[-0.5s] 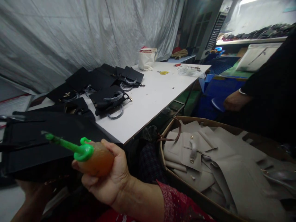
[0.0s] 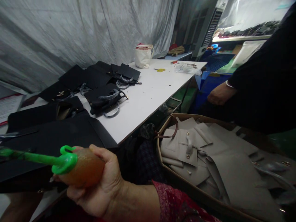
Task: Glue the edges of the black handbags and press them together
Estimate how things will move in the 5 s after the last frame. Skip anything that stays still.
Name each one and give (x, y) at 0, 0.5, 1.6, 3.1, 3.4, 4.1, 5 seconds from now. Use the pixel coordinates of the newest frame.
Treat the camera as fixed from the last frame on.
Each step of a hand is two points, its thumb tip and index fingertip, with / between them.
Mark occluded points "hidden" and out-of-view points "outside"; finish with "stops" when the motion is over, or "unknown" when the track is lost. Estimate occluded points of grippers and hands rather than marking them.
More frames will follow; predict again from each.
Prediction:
black handbag with plastic-wrapped handles: hidden (30, 158) (47, 154) (57, 215) (59, 217) (64, 218) (68, 216)
glue squeeze bottle with green nozzle: (82, 168) (110, 164) (77, 130) (129, 134) (122, 131) (107, 137) (111, 141)
right hand: (96, 150)/(76, 150) (107, 147)/(89, 153) (67, 108)/(48, 110) (126, 124)/(124, 123) (119, 125)/(121, 123) (103, 136)/(102, 133) (111, 141)/(108, 136)

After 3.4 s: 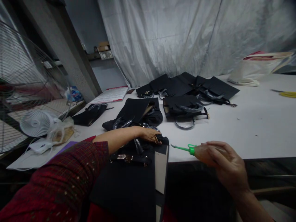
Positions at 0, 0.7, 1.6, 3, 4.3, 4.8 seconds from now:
black handbag with plastic-wrapped handles: (132, 176) (134, 180) (135, 181) (136, 183) (137, 179) (150, 155)
glue squeeze bottle with green nozzle: (208, 154) (193, 151) (196, 158) (201, 191) (201, 199) (211, 180)
left hand: (160, 145)/(158, 142) (159, 143)/(158, 144) (159, 143)/(158, 143) (159, 144)/(159, 144) (154, 145)/(155, 142) (158, 131)/(162, 126)
right hand: (209, 147)/(208, 144) (191, 147)/(189, 143) (196, 158)/(193, 151) (201, 192)/(195, 179) (198, 199)/(194, 188) (210, 181)/(206, 169)

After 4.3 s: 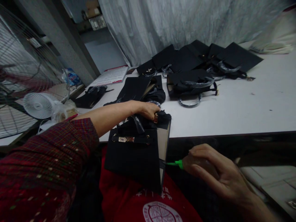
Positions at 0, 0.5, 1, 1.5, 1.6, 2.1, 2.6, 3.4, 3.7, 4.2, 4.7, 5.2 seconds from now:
black handbag with plastic-wrapped handles: (139, 151) (150, 130) (157, 117) (159, 120) (157, 121) (160, 119) (160, 119) (159, 121) (160, 123) (160, 128) (153, 140) (154, 141)
glue squeeze bottle with green nozzle: (199, 165) (212, 149) (222, 141) (219, 135) (218, 137) (216, 141) (213, 144) (216, 146) (213, 149) (211, 156) (214, 157) (218, 154)
left hand: (155, 122)/(156, 120) (159, 106)/(164, 100) (163, 83)/(170, 80) (162, 105)/(169, 100) (163, 105)/(168, 100) (166, 102)/(171, 97) (168, 104)/(172, 98) (166, 107)/(171, 101) (165, 110)/(167, 105) (158, 116)/(160, 112) (151, 128)/(150, 123) (144, 132)/(147, 127)
right hand: (197, 165)/(194, 157) (211, 151)/(209, 140) (221, 141)/(225, 131) (217, 135)/(220, 126) (216, 135)/(219, 127) (216, 138)/(218, 133) (211, 139)/(211, 135) (214, 144)/(216, 138) (212, 147)/(212, 142) (210, 151)/(209, 145) (213, 154)/(212, 146) (215, 148)/(215, 143)

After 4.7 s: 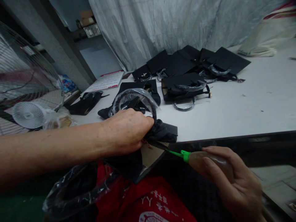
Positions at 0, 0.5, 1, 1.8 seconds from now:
black handbag with plastic-wrapped handles: (146, 149) (146, 151) (146, 154) (147, 157)
left hand: (143, 137)/(143, 131) (136, 142)/(140, 136) (136, 147)/(138, 141) (135, 150)/(139, 145)
right hand: (207, 161)/(206, 152) (209, 155)/(209, 149) (205, 155)/(205, 150) (203, 158)/(201, 152)

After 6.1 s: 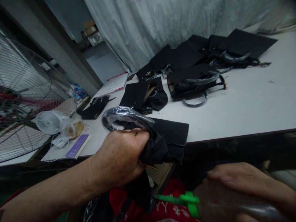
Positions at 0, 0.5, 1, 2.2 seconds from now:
black handbag with plastic-wrapped handles: (155, 162) (136, 139) (138, 113) (137, 120)
glue squeeze bottle with green nozzle: hidden hidden (266, 115) (181, 103)
left hand: (140, 150)/(144, 147) (102, 105)/(106, 107) (124, 145)/(129, 160) (103, 156)/(139, 149)

